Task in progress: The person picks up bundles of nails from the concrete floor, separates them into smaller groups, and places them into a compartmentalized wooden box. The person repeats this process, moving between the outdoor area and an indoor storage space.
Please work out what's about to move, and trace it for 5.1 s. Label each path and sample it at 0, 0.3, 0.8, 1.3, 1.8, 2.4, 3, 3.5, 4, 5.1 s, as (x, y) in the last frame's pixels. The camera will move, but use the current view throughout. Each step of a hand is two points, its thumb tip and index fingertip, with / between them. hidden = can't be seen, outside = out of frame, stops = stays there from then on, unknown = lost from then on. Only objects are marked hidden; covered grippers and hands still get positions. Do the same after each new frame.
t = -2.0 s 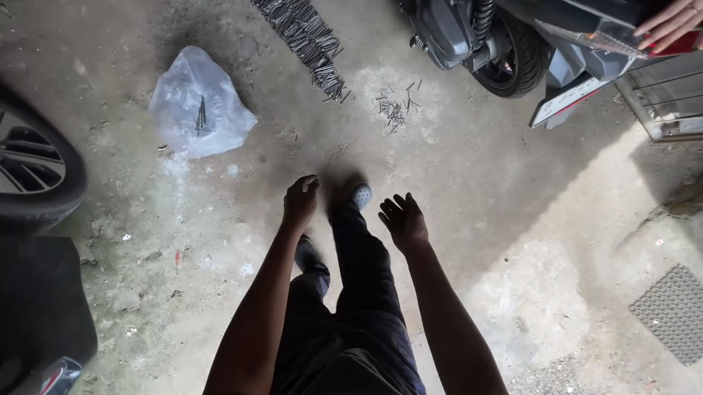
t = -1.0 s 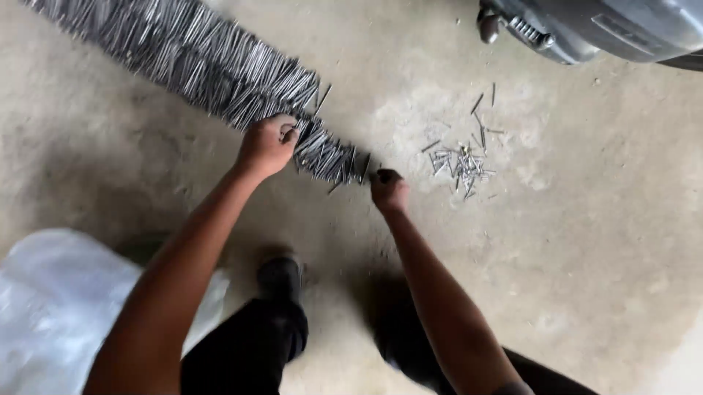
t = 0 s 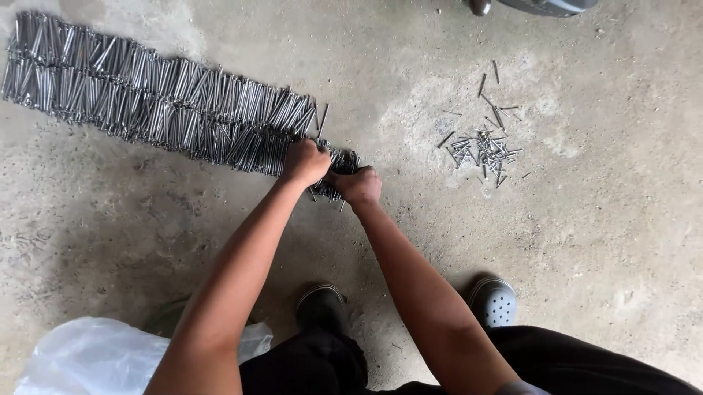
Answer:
bundle of steel nails: (342, 170) (333, 167) (325, 162) (313, 152) (311, 150) (362, 161) (467, 146) (501, 160) (512, 162) hidden
left hand: (327, 155)/(319, 160) (324, 154)/(315, 158) (319, 147)/(313, 155) (298, 140)/(293, 153) (301, 140)/(295, 149) (313, 115)/(315, 125) (403, 115)/(424, 111) (441, 171)/(436, 164) (446, 140)/(460, 131) unknown
right hand: (321, 178)/(355, 179) (316, 174)/(348, 176) (322, 172)/(340, 173) (296, 161)/(337, 165) (294, 161)/(329, 164) (358, 165)/(364, 164) (418, 157)/(446, 132) (444, 171)/(498, 117) (455, 157)/(481, 142) unknown

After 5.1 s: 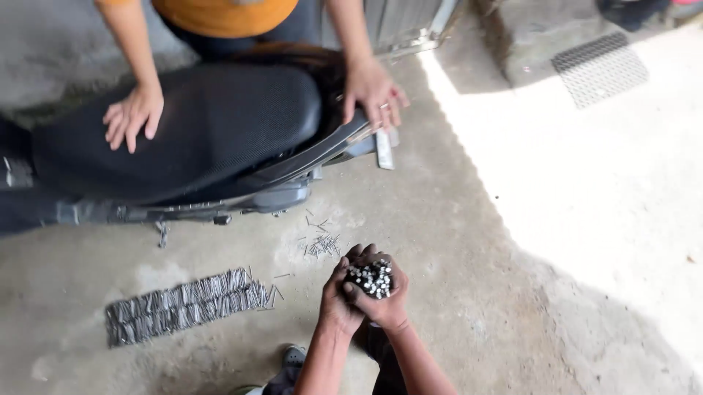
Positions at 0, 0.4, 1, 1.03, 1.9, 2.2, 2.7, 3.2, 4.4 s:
bundle of steel nails: (371, 276) (522, 269) (614, 117) (618, 107) outside outside outside outside outside
left hand: (345, 263)/(360, 250) (490, 240)/(505, 236) (581, 96)/(611, 100) (586, 84)/(615, 90) outside outside outside outside outside
right hand: (346, 285)/(360, 264) (504, 265)/(525, 246) (632, 100)/(618, 105) (643, 86)/(623, 91) outside outside outside outside outside

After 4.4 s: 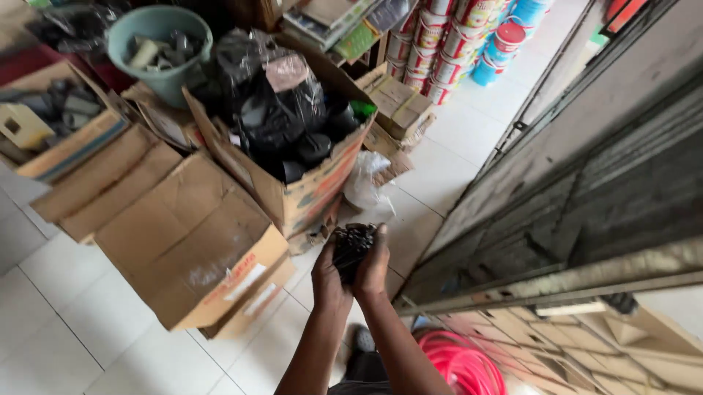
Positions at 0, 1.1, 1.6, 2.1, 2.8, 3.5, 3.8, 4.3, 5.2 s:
bundle of steel nails: (353, 249) outside outside outside outside outside outside outside outside
left hand: (325, 243)/(339, 236) (363, 2)/(373, 5) outside outside outside outside outside outside (287, 1)/(290, 10)
right hand: (380, 222)/(356, 222) outside outside outside outside outside outside outside outside/(270, 13)

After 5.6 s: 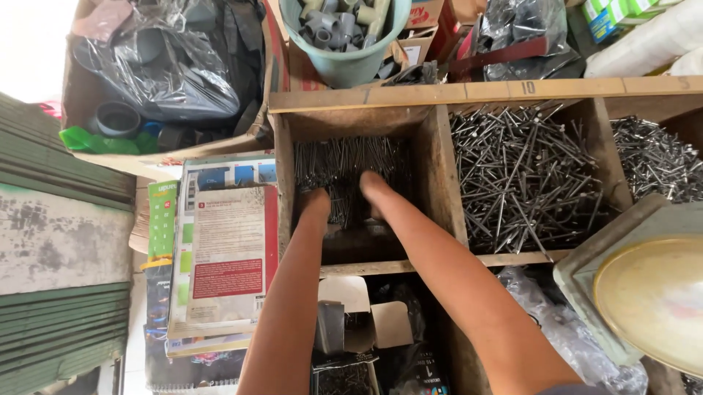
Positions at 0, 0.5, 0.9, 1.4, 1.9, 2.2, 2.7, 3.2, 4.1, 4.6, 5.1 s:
left hand: (320, 197)/(326, 209) (327, 211)/(325, 209) (322, 208)/(328, 199) (293, 153)/(296, 132) (18, 219)/(35, 198) outside outside outside outside outside outside
right hand: (355, 173)/(369, 186) (367, 196)/(370, 199) (362, 191)/(369, 193) (365, 152)/(372, 149) (122, 229)/(176, 193) outside/(19, 255) outside outside outside outside outside

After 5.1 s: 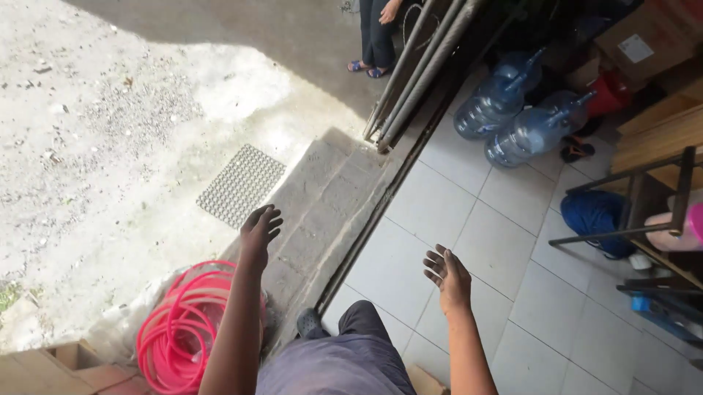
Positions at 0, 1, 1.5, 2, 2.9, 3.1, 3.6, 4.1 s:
left hand: (271, 207)/(271, 206) (306, 1)/(304, 3) outside outside outside outside outside outside
right hand: (449, 249)/(438, 246) outside outside outside outside outside outside outside

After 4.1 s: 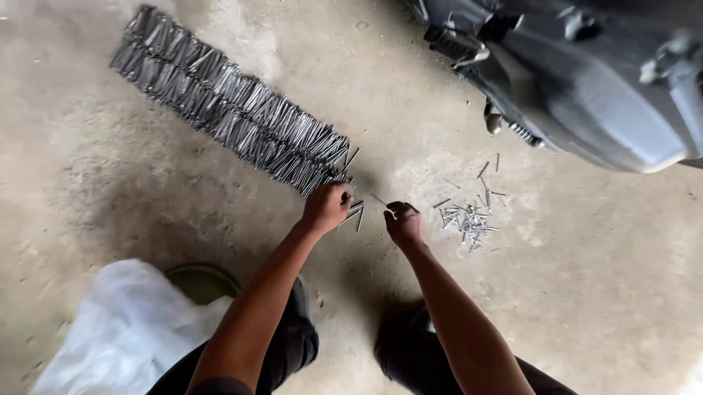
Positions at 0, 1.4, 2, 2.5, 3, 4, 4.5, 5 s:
bundle of steel nails: (327, 182) (327, 185) (317, 176) (320, 169) (314, 164) (336, 183) (358, 204) (384, 211)
left hand: (348, 199)/(351, 196) (318, 166)/(310, 169) (313, 163)/(307, 174) (312, 160)/(308, 171) (305, 154)/(299, 165) (320, 166)/(321, 172) (336, 160)/(338, 166) (364, 170)/(377, 182)
right hand: (387, 211)/(387, 205) (340, 193)/(341, 195) (305, 175)/(332, 185) (308, 174)/(323, 181) (297, 166)/(322, 178) (312, 186)/(320, 186) (337, 205)/(345, 202) (361, 212)/(370, 206)

